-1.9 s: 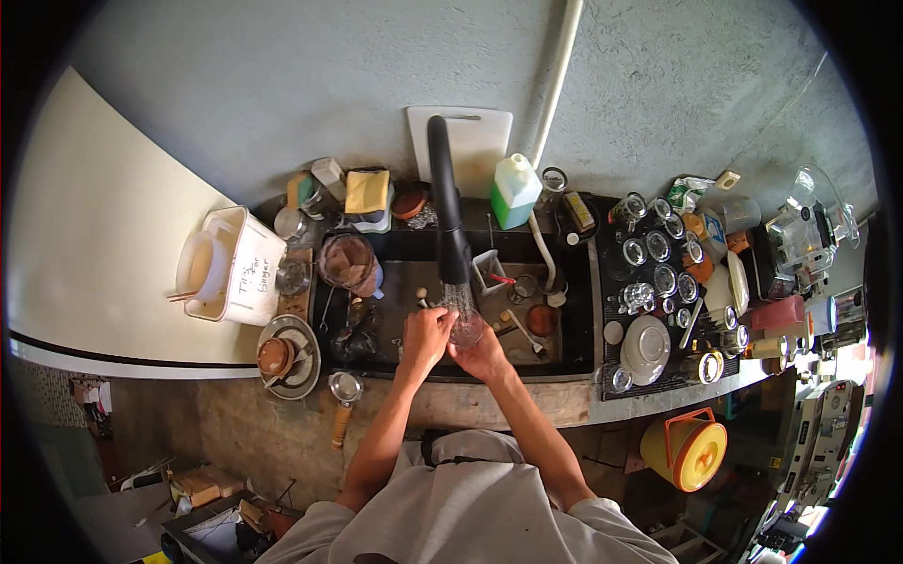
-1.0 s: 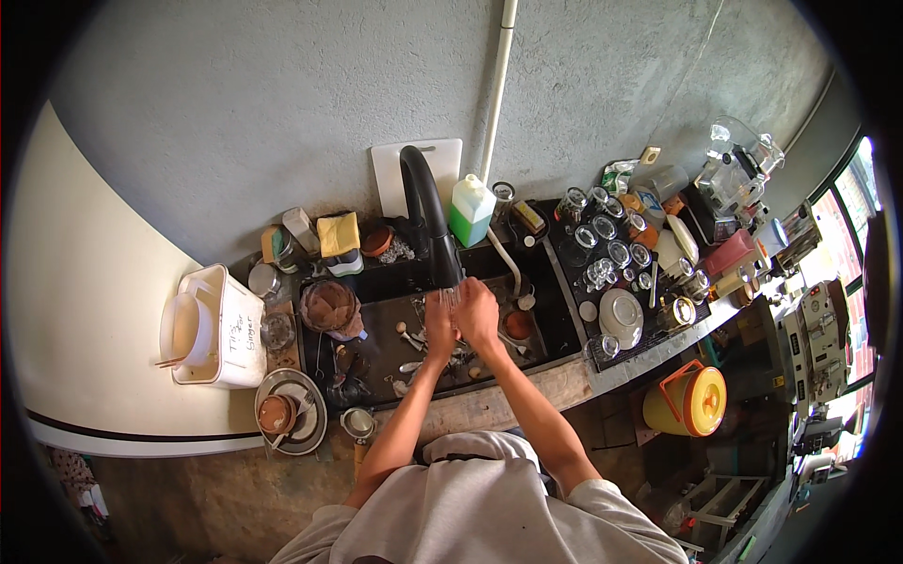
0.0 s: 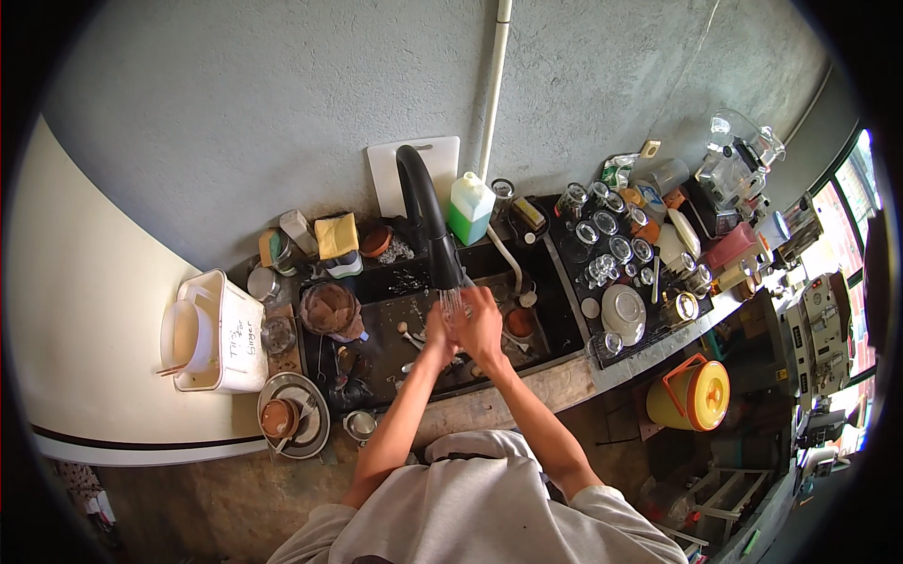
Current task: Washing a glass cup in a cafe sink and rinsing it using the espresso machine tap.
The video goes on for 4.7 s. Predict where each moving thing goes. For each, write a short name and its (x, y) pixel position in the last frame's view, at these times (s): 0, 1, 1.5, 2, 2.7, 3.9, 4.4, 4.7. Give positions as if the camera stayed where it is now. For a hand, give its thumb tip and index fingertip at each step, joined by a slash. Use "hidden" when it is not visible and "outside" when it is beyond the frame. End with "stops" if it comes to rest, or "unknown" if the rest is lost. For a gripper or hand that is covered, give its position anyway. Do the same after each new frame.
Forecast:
clear glass cup: (454, 310) (462, 305) (448, 315) (461, 305) (451, 312) (608, 211) (641, 198) (636, 202)
left hand: (453, 299)/(460, 302) (472, 310)/(454, 293) (473, 321)/(439, 298) (472, 321)/(450, 307) (432, 299)/(442, 301) (482, 303)/(478, 303) (507, 312)/(486, 296) (506, 312)/(485, 295)
right hand: (461, 301)/(465, 294) (478, 292)/(467, 292) (465, 302)/(445, 307) (483, 285)/(472, 293) (454, 293)/(460, 290) (618, 217)/(622, 195) (645, 203)/(644, 186) (636, 210)/(637, 195)

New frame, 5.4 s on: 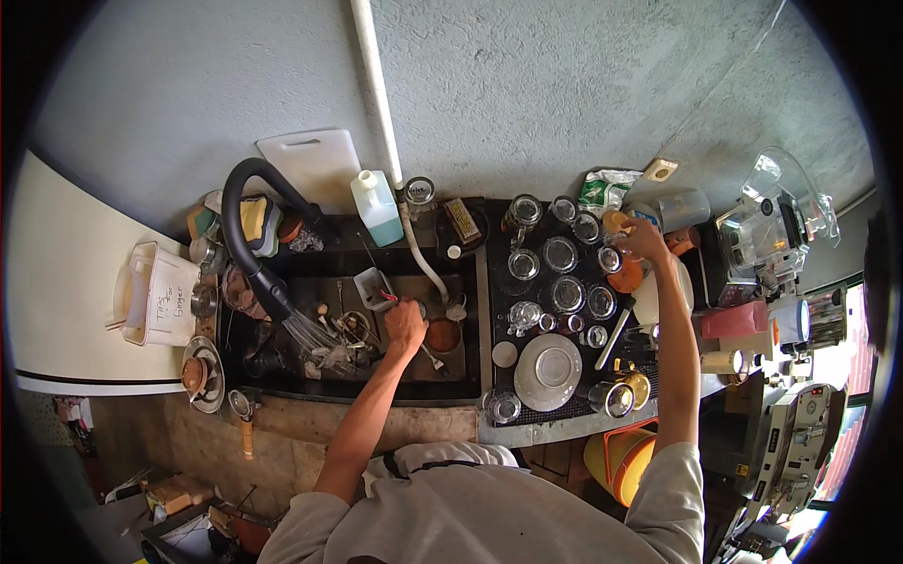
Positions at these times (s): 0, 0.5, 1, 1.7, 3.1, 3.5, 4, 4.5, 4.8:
tall clear glass: (411, 312) (338, 328) (339, 323) (325, 328) (327, 333) (323, 334) (312, 327) (318, 326) (338, 337)
left hand: (423, 319)/(407, 303) (356, 328)/(331, 318) (352, 336)/(332, 311) (318, 309)/(328, 314) (338, 350)/(333, 316) (337, 354)/(327, 315) (310, 307)/(320, 306) (302, 307)/(317, 314) (318, 314)/(329, 312)
right hand: (617, 245)/(625, 227) (416, 306)/(418, 290) (360, 325)/(345, 321) (333, 321)/(339, 317) (347, 332)/(334, 323) (340, 336)/(326, 326) (324, 314)/(330, 308) (332, 301)/(339, 300) (370, 323)/(365, 319)

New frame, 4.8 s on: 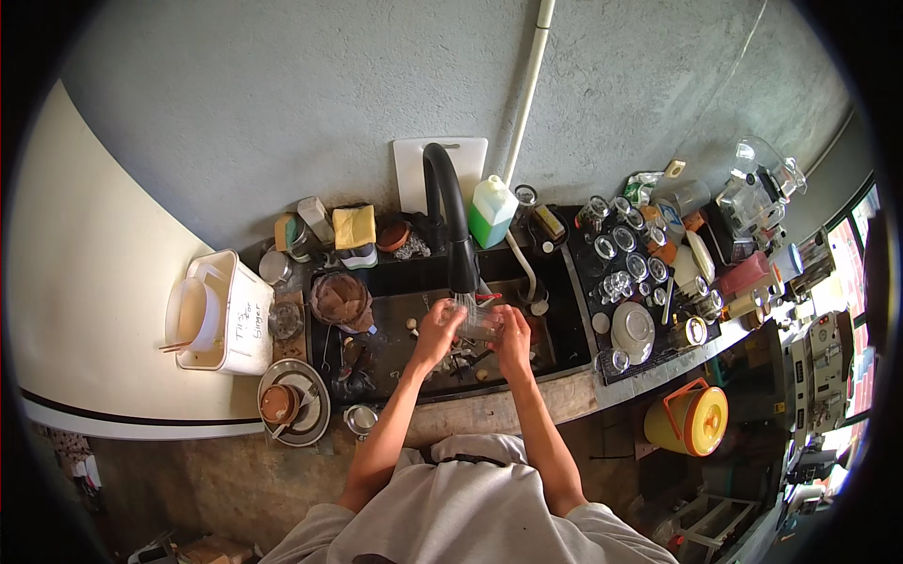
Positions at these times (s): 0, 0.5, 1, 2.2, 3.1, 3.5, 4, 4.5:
tall clear glass: (478, 324) (467, 323) (464, 335) (456, 335) (476, 331) (476, 342) (474, 322) (465, 322)
left hand: (456, 306)/(455, 308) (486, 323)/(462, 299) (462, 309)/(445, 300) (436, 313)/(445, 323) (471, 318)/(459, 303) (479, 305)/(497, 297) (489, 302)/(467, 289) (472, 296)/(450, 289)
right hand: (504, 309)/(493, 308) (475, 319)/(462, 320) (479, 317)/(465, 323) (473, 308)/(475, 302) (499, 317)/(486, 322) (482, 343)/(458, 348) (460, 343)/(462, 341) (450, 349)/(465, 337)

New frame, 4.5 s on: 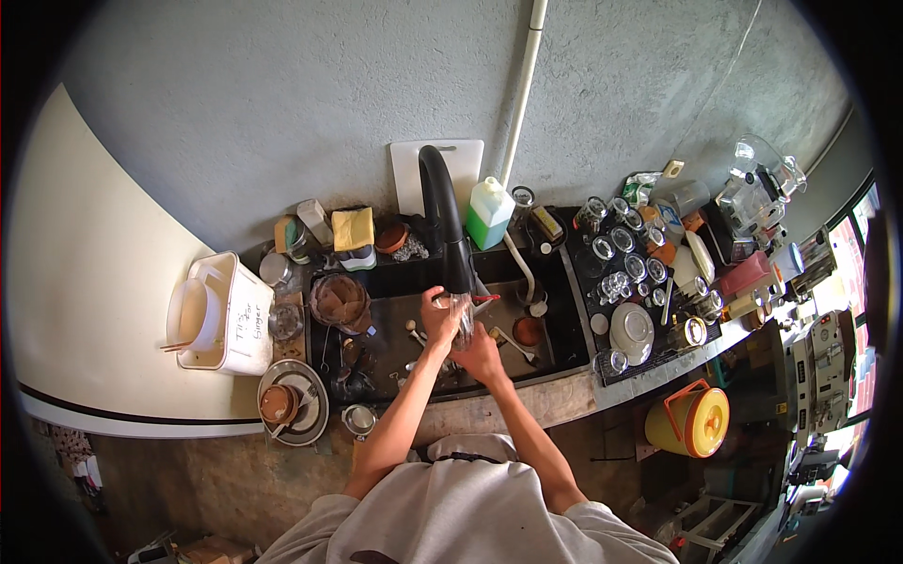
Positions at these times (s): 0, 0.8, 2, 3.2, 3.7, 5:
left hand: (469, 298)/(447, 290) (482, 303)/(479, 297) (479, 308)/(472, 296) (473, 315)/(462, 306) (474, 309)/(470, 308) (472, 307)/(467, 307)

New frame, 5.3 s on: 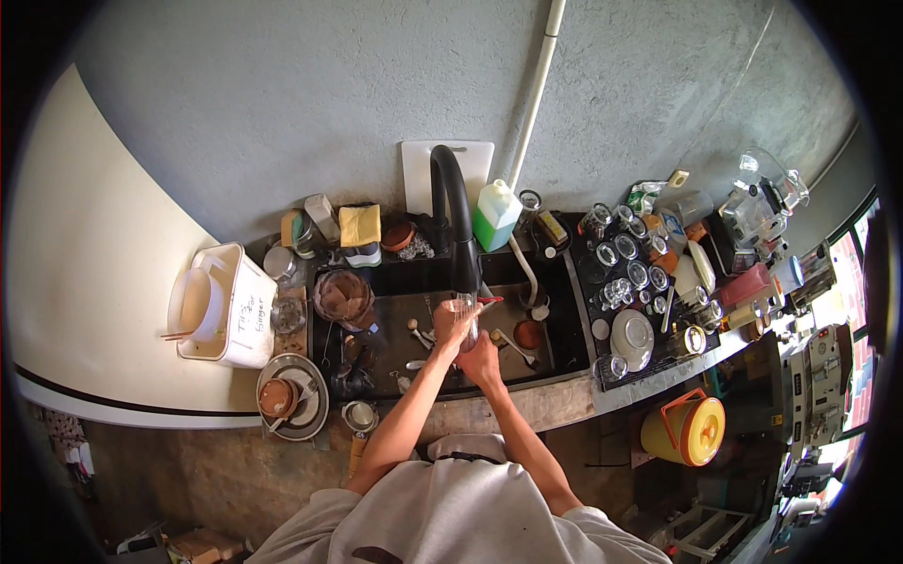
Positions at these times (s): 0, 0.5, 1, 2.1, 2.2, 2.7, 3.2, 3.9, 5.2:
tall clear glass: (466, 324) (466, 322) (467, 322) (506, 306) (526, 304) (594, 298) (728, 339) (713, 333) (713, 333)
left hand: (480, 307)/(473, 307) (479, 304)/(472, 305) (477, 305)/(470, 304) (466, 310)/(478, 334) (472, 305)/(491, 325) (462, 319)/(466, 326) (453, 326)/(459, 342) (440, 338)/(441, 346) (367, 369)/(364, 345)
right hand: (460, 349)/(471, 341) (456, 348)/(475, 339) (464, 346)/(469, 335) (528, 294)/(538, 272) (553, 287)/(558, 276) (633, 293)/(620, 297) (731, 333)/(744, 332) (730, 329)/(746, 318) (468, 350)/(455, 344)

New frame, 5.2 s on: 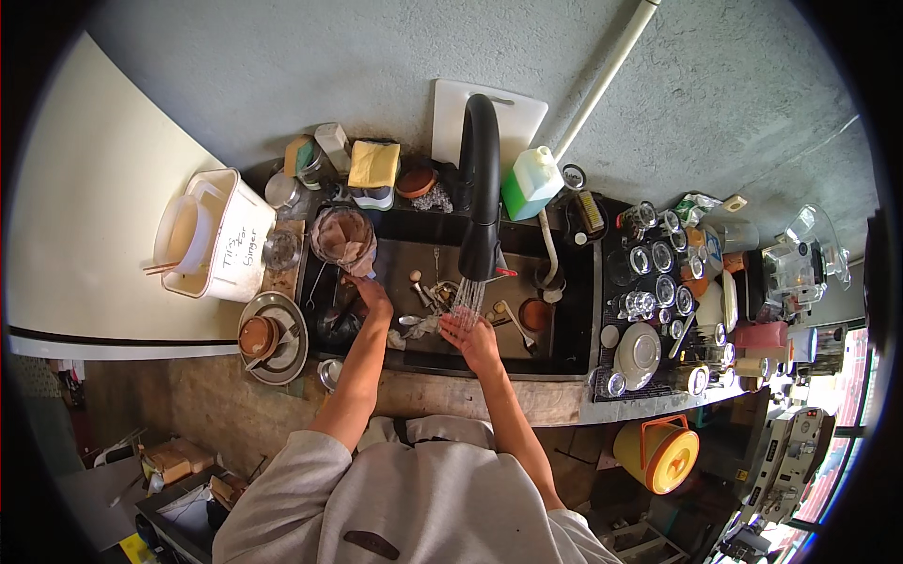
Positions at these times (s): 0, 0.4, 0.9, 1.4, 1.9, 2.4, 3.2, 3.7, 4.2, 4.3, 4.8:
clear drinking glass: (356, 290) (398, 295) (422, 307) (429, 306) (418, 274) (451, 258) (479, 334) (464, 322) (438, 318) (434, 319) (454, 328)
left hand: (360, 312)/(362, 285) (414, 304)/(406, 284) (435, 305)/(420, 296) (445, 291)/(436, 297) (430, 282)/(413, 292) (460, 281)/(442, 251) (482, 307)/(476, 302) (427, 300)/(456, 300) (433, 308)/(430, 308) (440, 314)/(412, 303) (457, 313)/(446, 314)
right hand: (468, 320)/(456, 310) (439, 324)/(439, 323) (450, 339)/(452, 348) (484, 318)/(493, 312) (452, 300)/(455, 294) (489, 274)/(493, 262) (479, 341)/(469, 334) (449, 335)/(478, 301) (466, 270)/(474, 243) (450, 229)/(445, 205) (375, 174)/(373, 161)

